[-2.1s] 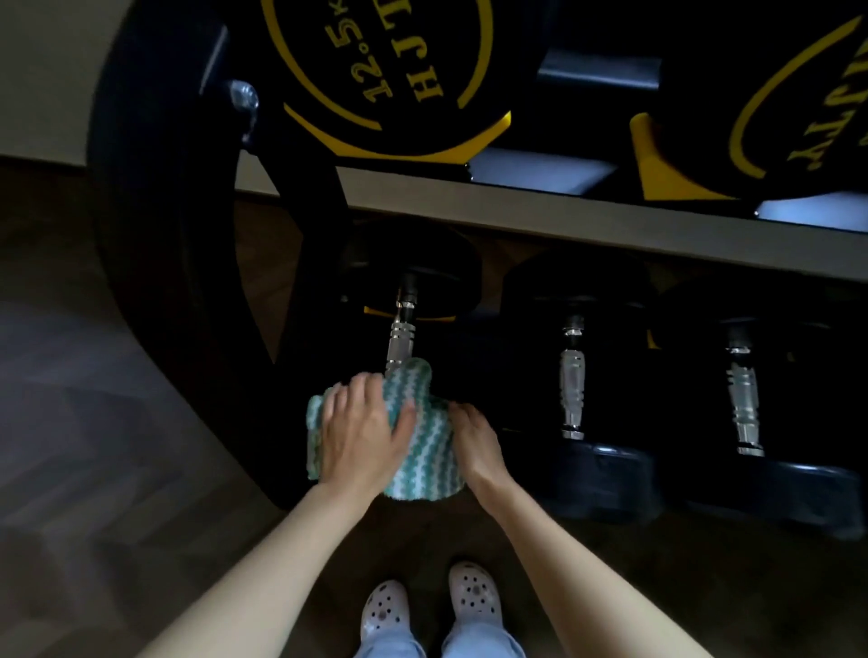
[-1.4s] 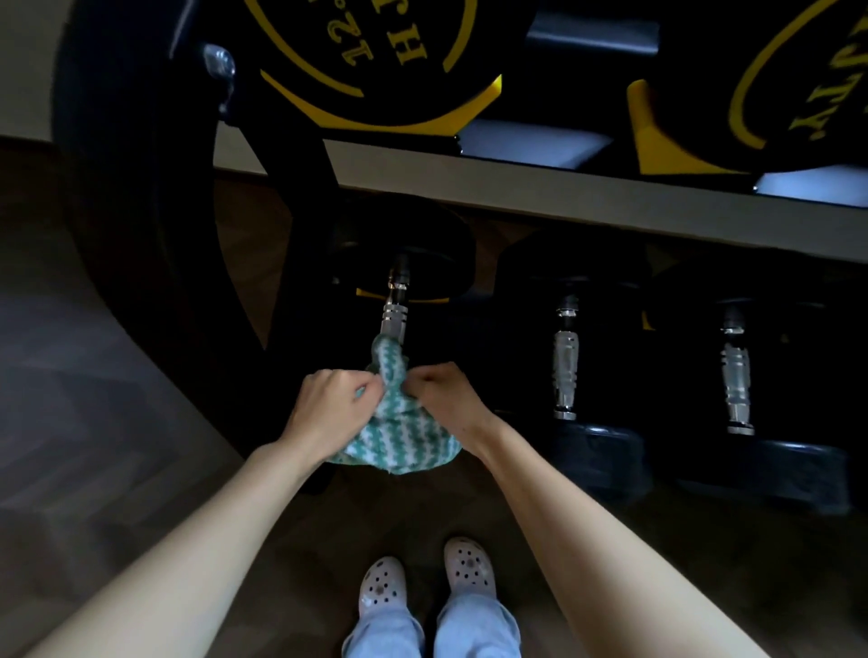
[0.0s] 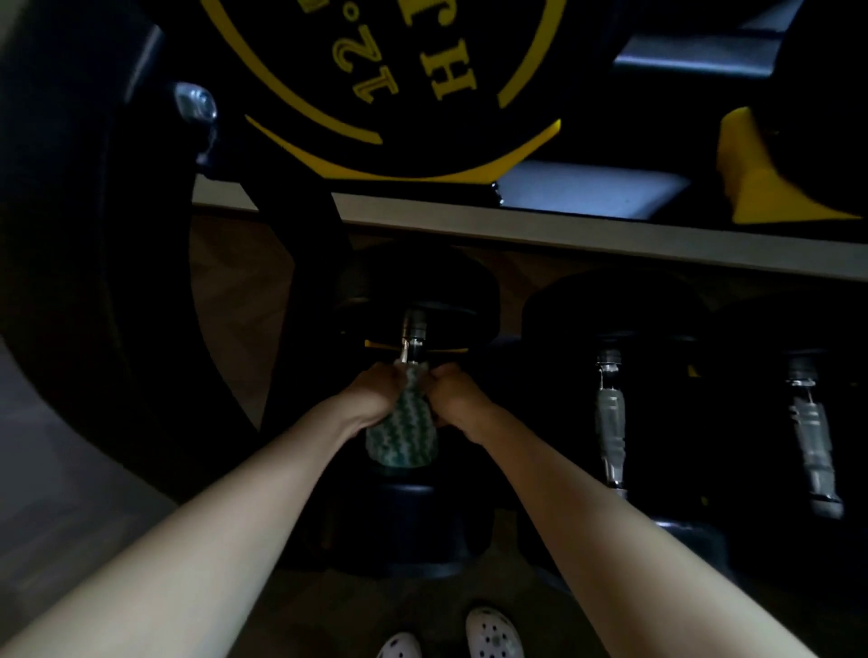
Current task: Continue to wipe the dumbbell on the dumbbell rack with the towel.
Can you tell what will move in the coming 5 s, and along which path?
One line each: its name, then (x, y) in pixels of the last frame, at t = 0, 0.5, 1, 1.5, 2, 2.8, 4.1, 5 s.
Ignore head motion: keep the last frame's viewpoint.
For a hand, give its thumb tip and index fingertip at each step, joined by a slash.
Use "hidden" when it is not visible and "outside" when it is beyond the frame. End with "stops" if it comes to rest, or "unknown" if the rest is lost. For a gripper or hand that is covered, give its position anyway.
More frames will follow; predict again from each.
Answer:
green and white striped towel: (404, 427) (407, 440) (446, 485) (615, 522) (641, 422) (597, 402) (713, 518) outside
left hand: (407, 367)/(407, 383) (398, 449)/(399, 446) (445, 410)/(447, 469) (584, 481)/(577, 478) (607, 376)/(606, 395) (591, 375)/(585, 382) (697, 513)/(698, 538) outside
right hand: (407, 377)/(408, 397) (407, 434)/(413, 440) (469, 421)/(443, 436) (678, 543)/(621, 442) (661, 375)/(671, 398) (596, 380)/(612, 389) (729, 511)/(724, 530) outside

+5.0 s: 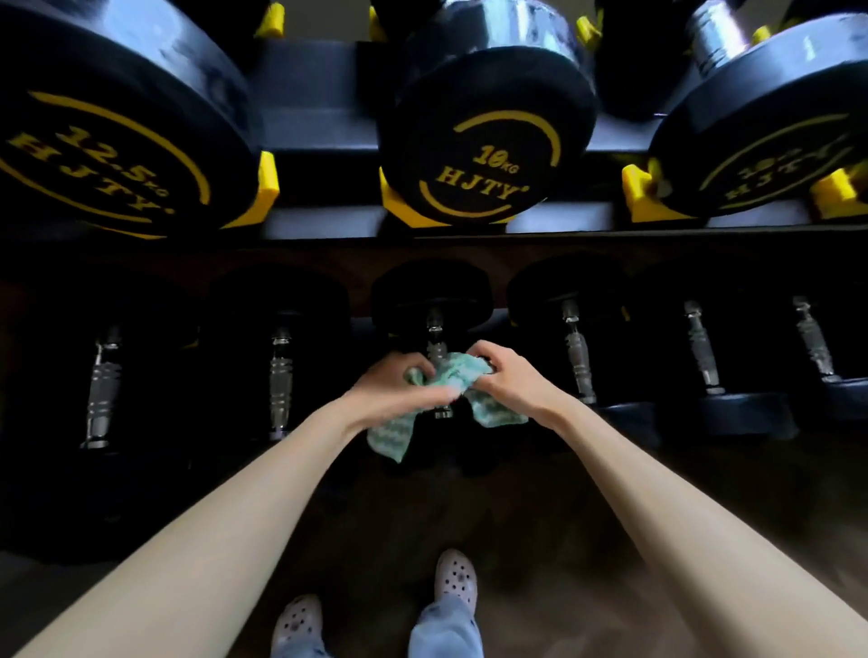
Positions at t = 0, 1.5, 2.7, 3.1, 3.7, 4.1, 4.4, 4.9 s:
green and white striped towel: (450, 387) (438, 359) (449, 403) (458, 381) (497, 362) (434, 332) (420, 354) (460, 395)
left hand: (456, 391)/(436, 382) (427, 347)/(433, 351) (434, 397)/(444, 406) (423, 361)/(427, 367) (426, 361)/(452, 347) (390, 370)/(398, 372) (378, 366)/(388, 373) (404, 379)/(418, 384)
right hand: (464, 383)/(463, 369) (443, 347)/(441, 343) (454, 385)/(448, 392) (500, 364)/(475, 370) (498, 360)/(492, 347) (438, 340)/(433, 326) (414, 372)/(415, 358) (462, 407)/(451, 410)

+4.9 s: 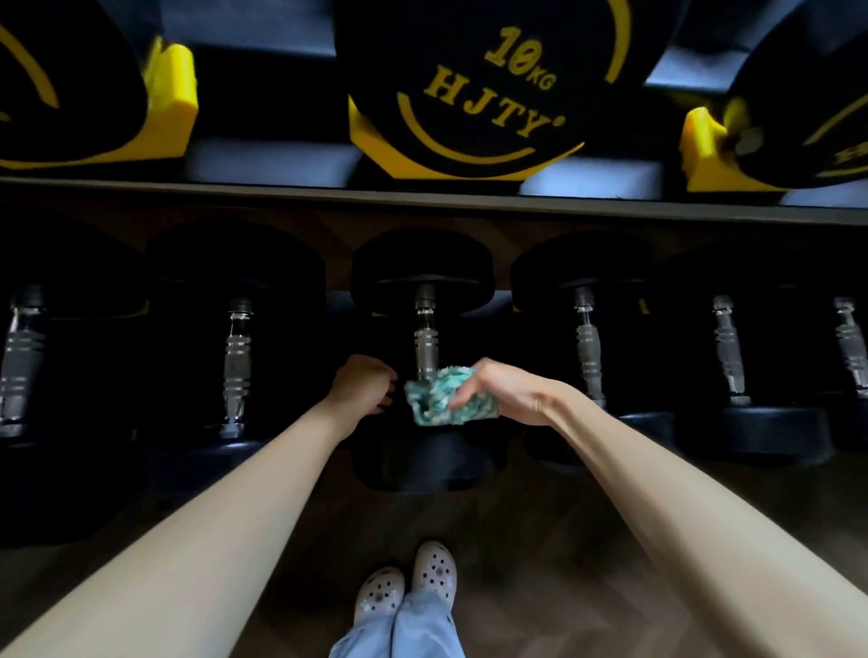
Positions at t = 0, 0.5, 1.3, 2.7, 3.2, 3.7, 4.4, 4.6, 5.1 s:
green and white striped towel: (446, 396) (460, 392) (289, 393) (311, 382) (267, 413) (255, 382) (128, 409) (67, 404) outside
left hand: (383, 370)/(398, 376) (357, 393)/(378, 397) (120, 407)/(139, 405) (154, 392)/(160, 392) (147, 394)/(156, 393) (136, 401)/(158, 401) outside/(29, 383) outside outside
right hand: (448, 411)/(435, 414) (446, 392)/(457, 393) (273, 386)/(281, 380) (287, 370)/(307, 358) (249, 416)/(255, 417) (251, 369)/(238, 376) (96, 391)/(139, 381) (21, 389)/(79, 390) outside

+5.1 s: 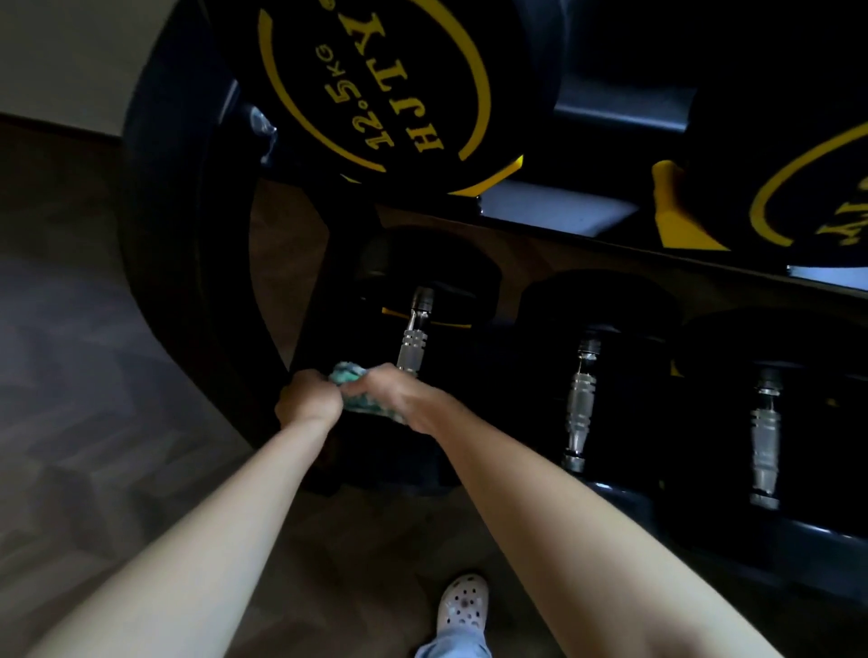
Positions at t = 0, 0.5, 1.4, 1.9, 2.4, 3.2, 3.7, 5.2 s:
green and white striped towel: (357, 389) (540, 417) (812, 496) outside outside outside outside outside
left hand: (321, 382)/(319, 382) (397, 375)/(408, 359) (601, 441)/(620, 432) (763, 497)/(762, 496) outside outside outside outside
right hand: (344, 390)/(348, 392) (542, 399)/(533, 400) (813, 468)/(808, 470) outside outside outside outside outside

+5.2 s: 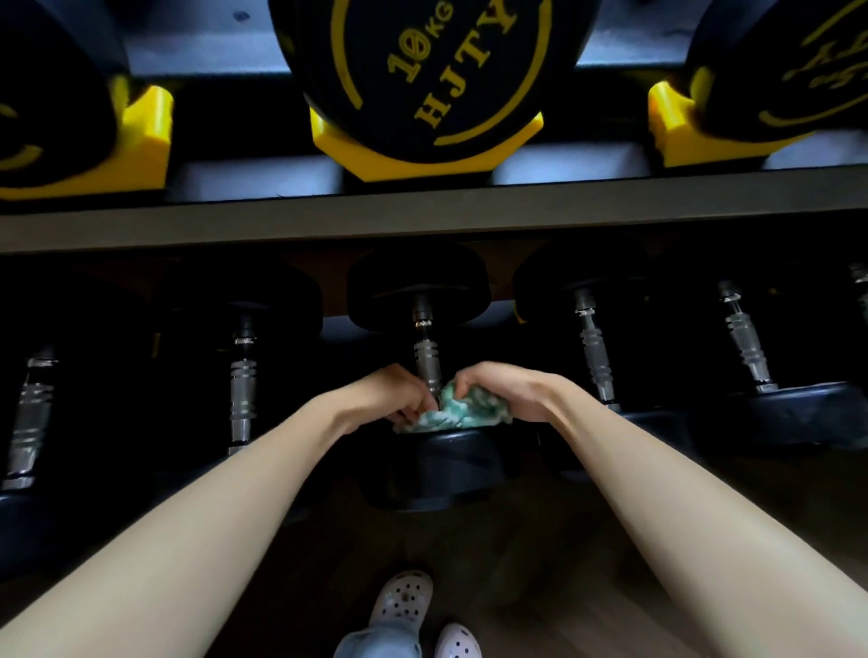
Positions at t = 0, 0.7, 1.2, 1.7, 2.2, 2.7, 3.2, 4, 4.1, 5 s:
green and white striped towel: (458, 410) (481, 376) (471, 351) (426, 329) (434, 344) (436, 412) (454, 430) (702, 362) (686, 350) (597, 314)
left hand: (413, 402)/(436, 413) (467, 356)/(466, 340) (462, 362)/(462, 353) (403, 321)/(397, 328) (401, 335)/(405, 336) (410, 400)/(410, 408) (407, 419)/(419, 426) (668, 354)/(676, 356) (677, 367)/(653, 351) (564, 311)/(567, 320)
right hand: (454, 397)/(451, 404) (494, 357)/(469, 360) (484, 358)/(464, 339) (439, 325)/(452, 314) (448, 342)/(450, 337) (452, 392)/(447, 395) (474, 422)/(460, 404) (721, 350)/(700, 338) (719, 360)/(676, 318) (618, 312)/(609, 304)

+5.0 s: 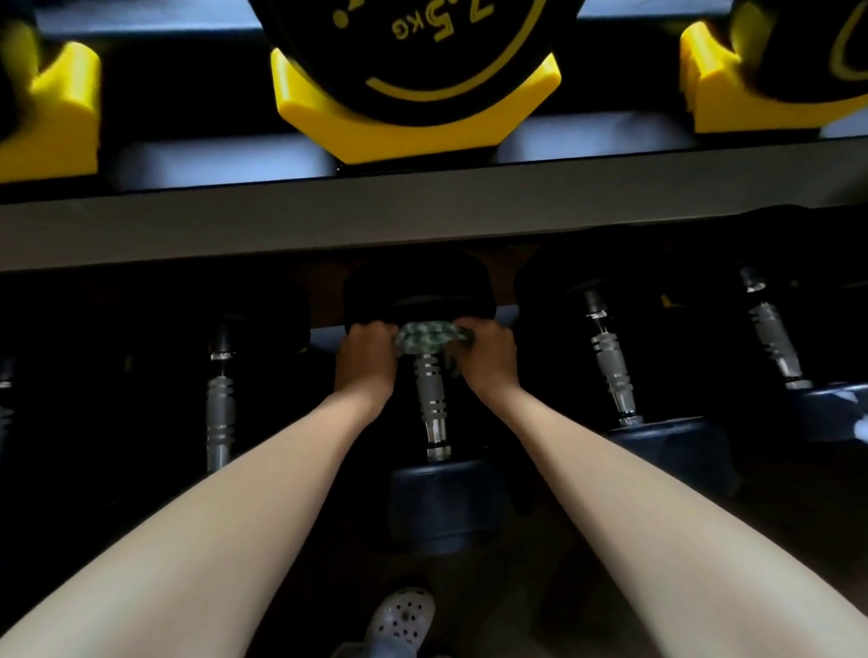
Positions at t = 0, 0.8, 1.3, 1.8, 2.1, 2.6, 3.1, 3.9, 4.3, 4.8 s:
green and white striped towel: (433, 338) (439, 437) (461, 441) (527, 533) (507, 487) (513, 507) (521, 448) (526, 454) (396, 438) (602, 463)
left hand: (388, 336)/(400, 345) (400, 436)/(418, 449) (398, 441)/(410, 461) (443, 517)/(462, 521) (453, 450)/(453, 443) (417, 526)/(480, 493) (331, 501)/(384, 455) (298, 483)/(342, 449) (288, 477)/(328, 442) (539, 452)/(539, 455)
right hand: (455, 335)/(451, 325) (472, 426)/(465, 435) (500, 442)/(469, 441) (570, 516)/(562, 522) (551, 486)/(533, 483) (526, 505)/(512, 456) (539, 469)/(529, 428) (557, 455)/(549, 420) (416, 438)/(411, 422) (624, 442)/(585, 417)

